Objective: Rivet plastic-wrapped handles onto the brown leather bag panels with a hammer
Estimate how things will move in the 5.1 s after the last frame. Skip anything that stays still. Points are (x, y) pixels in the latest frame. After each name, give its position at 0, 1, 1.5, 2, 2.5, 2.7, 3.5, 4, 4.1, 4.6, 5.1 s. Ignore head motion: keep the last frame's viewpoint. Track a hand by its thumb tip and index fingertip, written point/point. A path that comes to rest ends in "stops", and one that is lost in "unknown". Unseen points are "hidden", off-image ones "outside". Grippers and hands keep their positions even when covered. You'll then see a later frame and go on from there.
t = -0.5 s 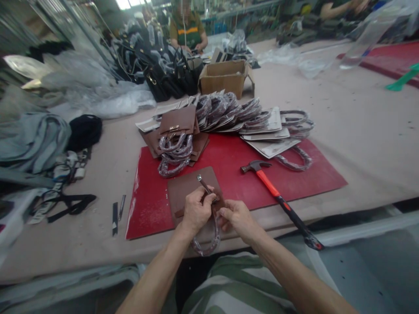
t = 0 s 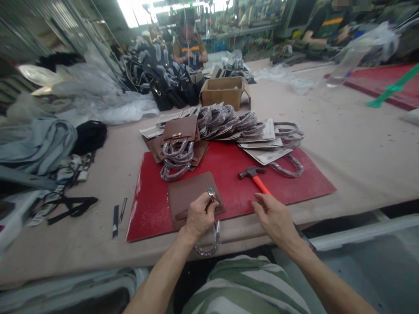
two-pronged metal punch: (212, 196) (213, 198) (214, 197) (215, 198) (154, 183) (154, 194) (147, 202) (147, 202) (147, 202) (147, 202) (145, 198)
left hand: (215, 202)/(217, 199) (215, 202)/(218, 203) (215, 202)/(219, 202) (216, 202)/(219, 200) (164, 189)/(162, 196) (152, 199)/(151, 203) (180, 219)/(186, 218) (174, 225)/(186, 220) (178, 226)/(189, 217) (192, 223)/(200, 214) (161, 203)/(165, 198)
right hand: (253, 202)/(252, 198) (258, 193)/(272, 203) (263, 193)/(274, 202) (227, 203)/(225, 192) (216, 213)/(213, 200) (217, 207)/(211, 202) (218, 205)/(210, 207) (218, 208)/(213, 213) (219, 208)/(210, 210) (224, 209)/(220, 204) (221, 209)/(218, 200)

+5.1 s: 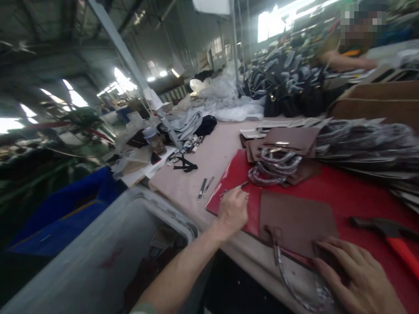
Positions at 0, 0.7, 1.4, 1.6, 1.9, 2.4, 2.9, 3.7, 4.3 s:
brown leather bag panel with wrapped handle: (298, 229) (303, 232) (295, 228) (298, 228) (302, 229) (306, 229) (307, 222) (312, 209) (313, 218)
two-pronged metal punch: (237, 188) (230, 183) (195, 180) (200, 184) stops
flat dark metal chisel: (202, 188) (202, 188) (202, 188) (202, 188) (204, 187) (214, 193) (262, 207) (281, 211) (287, 221)
left hand: (246, 202)/(250, 199) (229, 187)/(229, 189) (196, 184)/(195, 183) (203, 190)/(200, 191) (201, 194)/(198, 194) (211, 198)/(209, 196) (262, 215)/(258, 210) (276, 225)/(281, 222) (283, 231)/(287, 227)

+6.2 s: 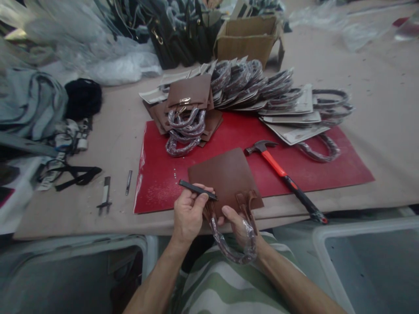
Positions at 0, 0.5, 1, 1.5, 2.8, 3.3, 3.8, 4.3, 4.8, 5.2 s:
brown leather bag panel with wrapped handle: (224, 187) (213, 187) (214, 189) (213, 187) (216, 178) stops
claw hammer with orange and black handle: (284, 176) (284, 176) (284, 176) (284, 176) (284, 176) (284, 176) (284, 176) (286, 177) (289, 179) (291, 187)
flat dark metal chisel: (198, 190) (192, 193) (191, 194) (191, 196) (199, 184) (203, 179) (205, 188) (206, 185) (209, 184) (210, 184)
left hand: (206, 192)/(204, 187) (201, 195)/(199, 190) (201, 196)/(199, 192) (200, 199)/(199, 195) (205, 189)/(209, 185) (206, 186)/(211, 182) (208, 190)/(212, 186) stops

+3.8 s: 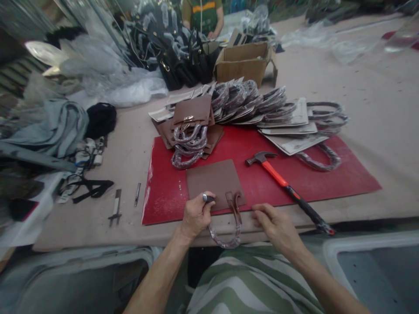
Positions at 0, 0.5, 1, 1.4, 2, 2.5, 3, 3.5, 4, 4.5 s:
brown leather bag panel with wrapped handle: (214, 188) (214, 188) (214, 188) (214, 188) (214, 188) (215, 189) (218, 191) (220, 194) (216, 196) (216, 197)
claw hammer with orange and black handle: (287, 187) (287, 187) (284, 190) (281, 197) (283, 194) stops
flat dark metal chisel: (208, 199) (208, 196) (211, 195) (213, 195) (212, 196) (210, 197) (209, 200) (204, 195) (201, 197) (198, 200)
left hand: (210, 201)/(214, 197) (212, 200)/(215, 196) (213, 200)/(216, 197) (213, 200)/(216, 198) (213, 200)/(216, 198) (213, 200)/(215, 197) (212, 201)/(216, 199) (208, 200)/(212, 197) (207, 201)/(208, 196) (206, 202)/(206, 198)
right hand: (257, 211)/(253, 213) (291, 194)/(290, 190) (274, 186)/(282, 201) (274, 208)/(279, 217) (276, 190)/(283, 202) (236, 211)/(238, 219) (235, 202)/(229, 211) (228, 222)/(225, 218) (219, 213)/(217, 212) (219, 218)/(220, 222)

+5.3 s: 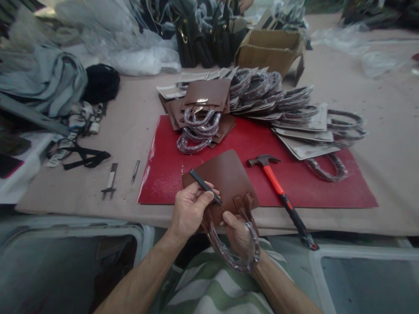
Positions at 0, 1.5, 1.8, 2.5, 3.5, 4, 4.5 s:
claw hammer with orange and black handle: (282, 195) (282, 195) (282, 195) (282, 195) (284, 202) (312, 191) (356, 214)
flat dark metal chisel: (205, 186) (210, 197) (216, 193) (226, 183) (230, 193) (227, 194) (226, 192)
left hand: (214, 190)/(212, 186) (212, 200)/(213, 194) (215, 194)/(217, 190) (220, 189)/(223, 187) (222, 190)/(225, 187) stops

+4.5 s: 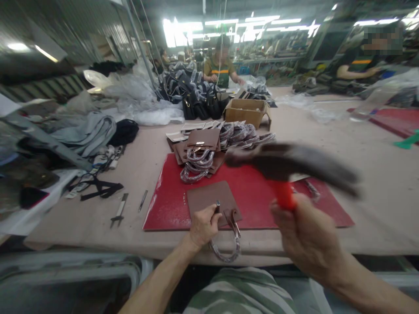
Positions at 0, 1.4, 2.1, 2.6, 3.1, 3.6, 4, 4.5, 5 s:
claw hammer with orange and black handle: (289, 209) (264, 209) (264, 209) (264, 209) (264, 209) (264, 209) (264, 209) (264, 209) (263, 217)
flat dark metal chisel: (217, 207) (190, 196) (134, 193) (134, 201) (135, 209) stops
thin silver hole punch: (143, 200) (143, 200) (143, 200) (143, 197) (171, 200) (206, 204) (208, 207) (211, 208) (213, 211)
left hand: (218, 214)/(220, 211) (193, 197)/(192, 197) (139, 201)/(138, 207) (139, 200)/(138, 201) unknown
right hand: (271, 209)/(269, 216) (226, 228)/(222, 207) (224, 220)/(222, 203) (223, 221)/(222, 204) (224, 227)/(222, 207) (224, 227)/(221, 206) (224, 228)/(221, 207) (223, 227)/(221, 207) (260, 212)/(261, 211)

